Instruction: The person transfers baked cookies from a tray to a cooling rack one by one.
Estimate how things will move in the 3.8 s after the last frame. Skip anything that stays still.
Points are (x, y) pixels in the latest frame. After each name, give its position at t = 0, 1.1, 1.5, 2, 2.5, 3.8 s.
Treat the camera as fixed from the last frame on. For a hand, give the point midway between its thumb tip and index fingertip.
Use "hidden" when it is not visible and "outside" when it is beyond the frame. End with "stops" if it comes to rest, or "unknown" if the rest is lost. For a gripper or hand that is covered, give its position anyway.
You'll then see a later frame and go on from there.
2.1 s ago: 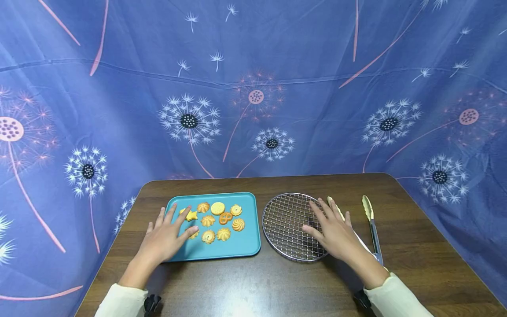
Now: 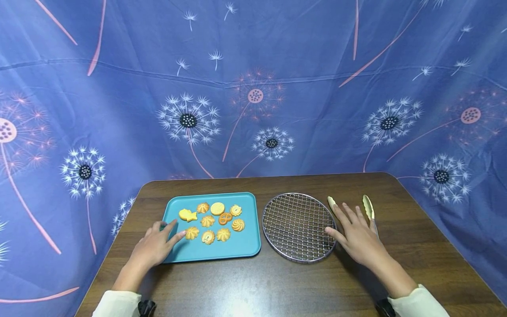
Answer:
left hand: (183, 227) (170, 235) stops
right hand: (335, 216) (360, 224) (366, 225) (370, 228) (373, 233) (372, 235)

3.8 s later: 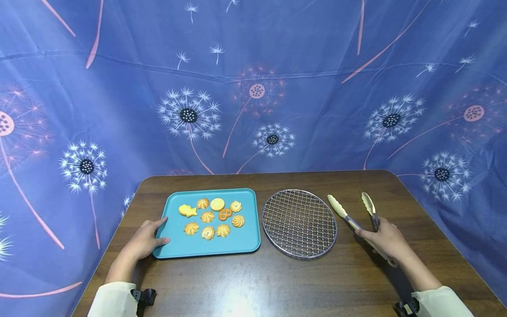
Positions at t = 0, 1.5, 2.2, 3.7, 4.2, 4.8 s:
metal tongs with cream tips: (362, 225) (356, 218) (345, 220) (321, 224) (316, 226) (307, 228)
right hand: (372, 233) (361, 222) (351, 221) (331, 224) (325, 226) (315, 227)

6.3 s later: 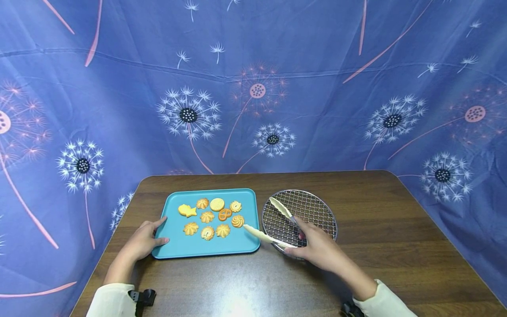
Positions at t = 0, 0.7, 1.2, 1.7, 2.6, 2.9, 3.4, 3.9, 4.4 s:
metal tongs with cream tips: (284, 232) (276, 233) (271, 234) (268, 234) (264, 231) (262, 230) stops
right hand: (294, 234) (287, 237) (283, 239) (280, 238) (275, 234) (272, 234) stops

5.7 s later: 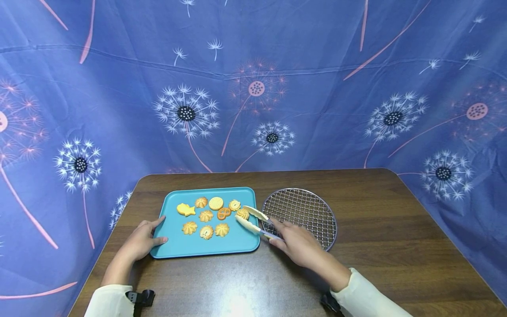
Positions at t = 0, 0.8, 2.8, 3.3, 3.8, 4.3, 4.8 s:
metal tongs with cream tips: (264, 225) (271, 224) (291, 221) stops
round swirl cookie: (242, 214) (250, 211) (270, 205) (275, 205) stops
right hand: (275, 231) (283, 229) (304, 225) (307, 225) stops

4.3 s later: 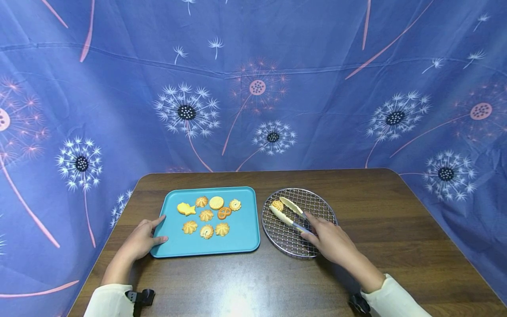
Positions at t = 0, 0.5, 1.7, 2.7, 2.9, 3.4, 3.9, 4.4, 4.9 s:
metal tongs with cream tips: (295, 219) (295, 220) (292, 221) (282, 223) (278, 224) (270, 227) (263, 231) (256, 234) (250, 237)
right hand: (309, 225) (310, 224) (305, 225) (296, 228) (292, 229) (283, 232) (276, 237) (269, 240) (263, 242)

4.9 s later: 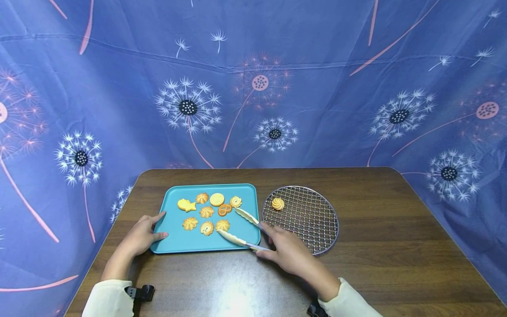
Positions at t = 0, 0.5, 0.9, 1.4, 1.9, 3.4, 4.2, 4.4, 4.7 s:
metal tongs with cream tips: (251, 234) (248, 234) (247, 235) (247, 235) (247, 235) (250, 233) (257, 231) (258, 232) (262, 230)
ridged flower-shaped cookie: (223, 225) (223, 225) (223, 225) (223, 225) (223, 225) (227, 221) (233, 218) (234, 219) (238, 217)

